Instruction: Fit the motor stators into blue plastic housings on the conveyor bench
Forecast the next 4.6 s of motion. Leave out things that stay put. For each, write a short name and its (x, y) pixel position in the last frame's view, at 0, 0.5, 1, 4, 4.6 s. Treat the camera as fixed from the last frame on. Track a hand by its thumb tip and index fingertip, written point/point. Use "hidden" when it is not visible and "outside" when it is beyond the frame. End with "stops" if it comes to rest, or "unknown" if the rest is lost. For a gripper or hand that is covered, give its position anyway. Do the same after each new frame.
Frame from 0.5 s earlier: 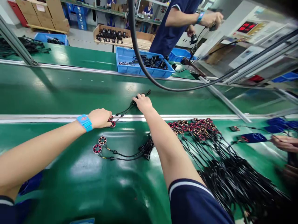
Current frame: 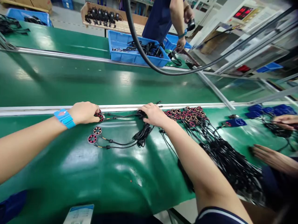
left hand: (99, 118)/(97, 113) (101, 120)/(99, 113) (98, 131)/(98, 125) (114, 167)/(117, 161) (112, 169)/(111, 163)
right hand: (145, 117)/(139, 110) (146, 119)/(140, 109) (139, 111)/(136, 111) (128, 180)/(120, 174) (119, 177)/(116, 166)

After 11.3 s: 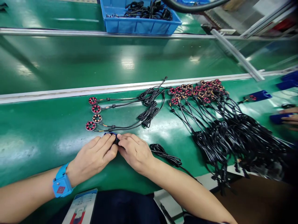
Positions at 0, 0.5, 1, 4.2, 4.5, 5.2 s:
blue plastic housing: (115, 138) (111, 139) (109, 139) (241, 85) stops
left hand: (110, 150)/(116, 146) (112, 147)/(108, 139) (114, 148)/(106, 135) (153, 185)/(159, 173) (152, 172)/(158, 169) (150, 188)/(143, 177)
right hand: (119, 146)/(117, 143) (117, 146)/(116, 143) (116, 144)/(112, 134) (113, 142)/(118, 141) (113, 142)/(121, 142) (112, 145)/(118, 142)

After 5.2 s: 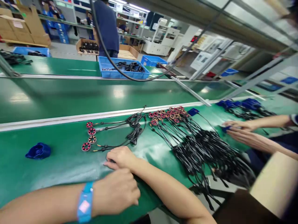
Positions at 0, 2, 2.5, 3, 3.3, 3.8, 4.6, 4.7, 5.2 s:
blue plastic housing: (39, 151) hidden hidden (109, 172) (110, 173) (108, 170) (108, 170) (108, 170) (107, 165)
motor stator with black cable: hidden hidden hidden (152, 123) (156, 127) (110, 150) (108, 152) (109, 152) (118, 155)
right hand: (103, 164)/(109, 161) (152, 120)/(153, 120) (148, 123)/(153, 121) (153, 126)/(154, 120) (153, 132)/(155, 124) (118, 159)/(112, 144) (115, 153)/(111, 152) (117, 152)/(112, 151) (127, 157)/(119, 153)

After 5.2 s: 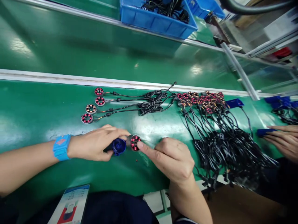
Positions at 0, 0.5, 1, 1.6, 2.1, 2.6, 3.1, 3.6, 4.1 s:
blue plastic housing: (118, 147) (118, 142) (119, 142) (121, 143) (119, 142) (117, 136) (117, 136) (115, 135) (118, 133)
motor stator with black cable: (136, 143) (121, 144) (121, 144) (122, 143) (121, 138) (116, 135) (116, 136) (114, 135) hidden
left hand: (111, 152)/(130, 138) (119, 154)/(127, 127) (119, 155)/(126, 131) (122, 153)/(122, 140) (120, 153)/(122, 143) (120, 140)/(115, 133) (118, 140)/(114, 134) (118, 140)/(117, 132) (118, 141)/(118, 136)
right hand: (146, 147)/(138, 143) (135, 151)/(126, 145) (133, 148)/(124, 144) (140, 146)/(137, 140) (136, 138)/(133, 131) (125, 139)/(125, 138) (124, 144)/(121, 140) (125, 142)/(118, 136) (120, 140)/(118, 134)

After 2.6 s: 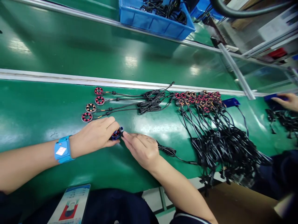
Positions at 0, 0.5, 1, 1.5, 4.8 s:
blue plastic housing: (116, 134) (116, 135) (115, 133) (118, 131) (291, 100)
right hand: (125, 137)/(124, 136) (124, 142)/(120, 138) (124, 140)/(118, 134) (120, 138)/(118, 132) (279, 96)/(282, 101)

